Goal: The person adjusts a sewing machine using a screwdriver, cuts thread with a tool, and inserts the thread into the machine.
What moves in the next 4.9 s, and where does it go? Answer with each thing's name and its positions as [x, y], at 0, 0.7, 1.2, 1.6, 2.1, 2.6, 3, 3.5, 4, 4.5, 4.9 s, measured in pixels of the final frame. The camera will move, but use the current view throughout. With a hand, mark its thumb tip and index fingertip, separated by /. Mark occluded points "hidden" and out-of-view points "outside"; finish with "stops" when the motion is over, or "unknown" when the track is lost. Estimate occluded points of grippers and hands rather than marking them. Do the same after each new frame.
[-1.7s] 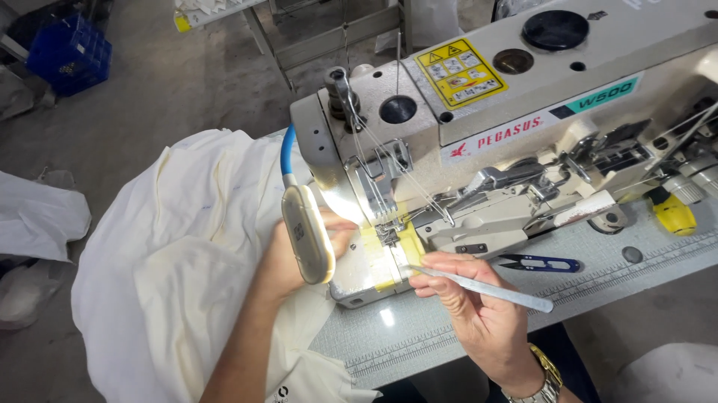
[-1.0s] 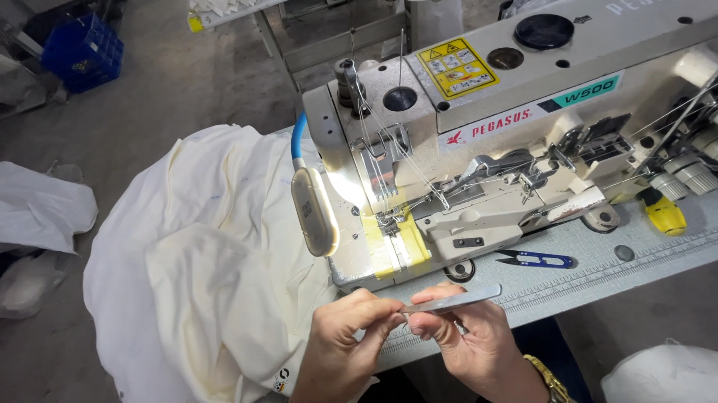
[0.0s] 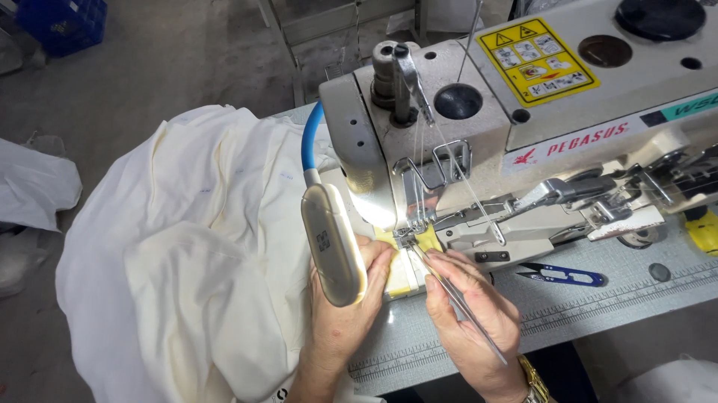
metal tweezers: [460, 302] [449, 291] [459, 294] [455, 291] [458, 293] [457, 292] [460, 294] [465, 300] [465, 298] [471, 297] [475, 296]
white sewing thread: [411, 244] [405, 234] [414, 236] [410, 238] [412, 238] [412, 239] [416, 240] [422, 240] [424, 241] stops
left hand: [387, 249]/[386, 257] [359, 242]/[361, 215] [378, 239]/[379, 249] [379, 245]/[385, 245] [389, 251]/[387, 246] [394, 260]/[389, 249] [400, 263]/[398, 252] [318, 226]/[314, 205] [367, 229]/[369, 230] [395, 233]/[356, 256] [399, 232]/[372, 243]
right hand: [429, 280]/[436, 260] [420, 261]/[425, 250] [427, 264]/[432, 252] [423, 260]/[428, 249] [425, 261]/[432, 249] [427, 256]/[429, 246] [427, 261]/[435, 248] [434, 263]/[438, 250] [436, 267]/[440, 252] [440, 265]/[444, 253] [441, 264]/[446, 253]

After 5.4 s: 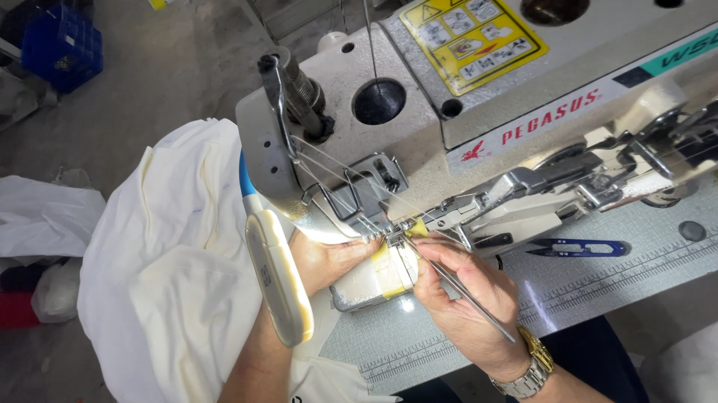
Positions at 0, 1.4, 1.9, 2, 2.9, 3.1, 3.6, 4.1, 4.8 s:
metal tweezers: [460, 288] [457, 291] [439, 308] [443, 306] [468, 292] [466, 290] [466, 291] [461, 288] [448, 287]
left hand: [383, 235]/[381, 218] [384, 232]/[390, 214] [372, 232]/[391, 214] [370, 234]/[390, 213] [366, 251]/[362, 242] [373, 248]/[380, 228] [375, 245]/[360, 268] [383, 243]/[381, 248] [385, 249]/[387, 241]
right hand: [422, 258]/[424, 245] [417, 259]/[419, 244] [404, 268]/[409, 252] [407, 265]/[410, 252] [427, 268]/[430, 249] [427, 268]/[430, 248] [426, 266]/[429, 248] [421, 263]/[424, 242] [414, 252]/[410, 242]

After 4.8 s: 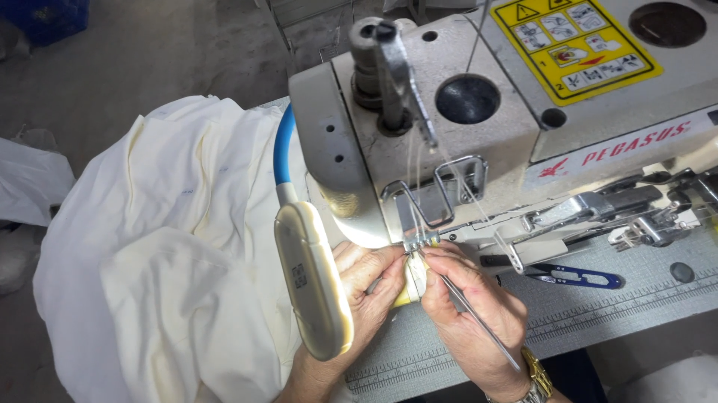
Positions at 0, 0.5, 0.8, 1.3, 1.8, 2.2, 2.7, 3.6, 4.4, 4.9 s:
metal tweezers: [469, 309] [471, 310] [514, 320] [492, 319] [499, 312] outside [570, 312] [489, 361] [561, 302] hidden
blue thread snips: [578, 276] [578, 276] [578, 276] [578, 276] [578, 276] [578, 276] [581, 279] [454, 338] [556, 274] [563, 266]
white sewing thread: [414, 251] [412, 248] [430, 247] [419, 286] [431, 295] outside [446, 278] [445, 288] hidden hidden
left hand: [402, 260]/[405, 252] [402, 258]/[399, 250] [394, 268]/[392, 270] outside [334, 250]/[306, 208] [523, 394]/[526, 401] [444, 290]/[437, 286] [440, 299]/[441, 308] [434, 294]/[444, 303] unknown
right hand: [435, 267]/[433, 257] [434, 275]/[438, 260] [471, 282]/[462, 274] [446, 317]/[419, 298] [461, 326]/[442, 336] outside [600, 298]/[579, 278] [457, 302]/[438, 345] [567, 286]/[551, 266] unknown

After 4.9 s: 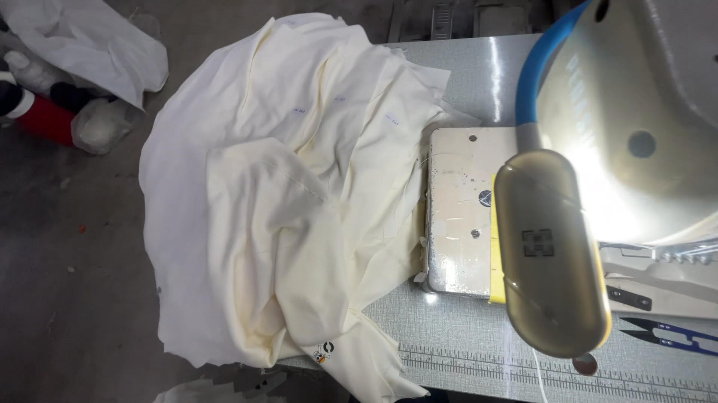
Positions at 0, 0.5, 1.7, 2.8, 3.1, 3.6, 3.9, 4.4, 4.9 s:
metal tweezers: hidden hidden outside outside [643, 390] [645, 379] [642, 369] [643, 367] [646, 372]
white sewing thread: hidden [556, 288] [578, 314] [585, 311] [582, 285] [592, 290] [591, 289] stops

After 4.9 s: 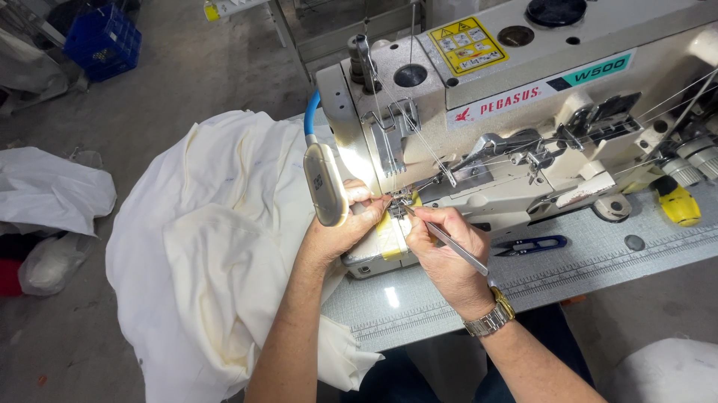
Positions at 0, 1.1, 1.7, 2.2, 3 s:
left hand: [384, 203]/[379, 207] [386, 205]/[381, 210] [391, 203]/[378, 212] [387, 202]/[357, 218] [382, 204]/[361, 212]

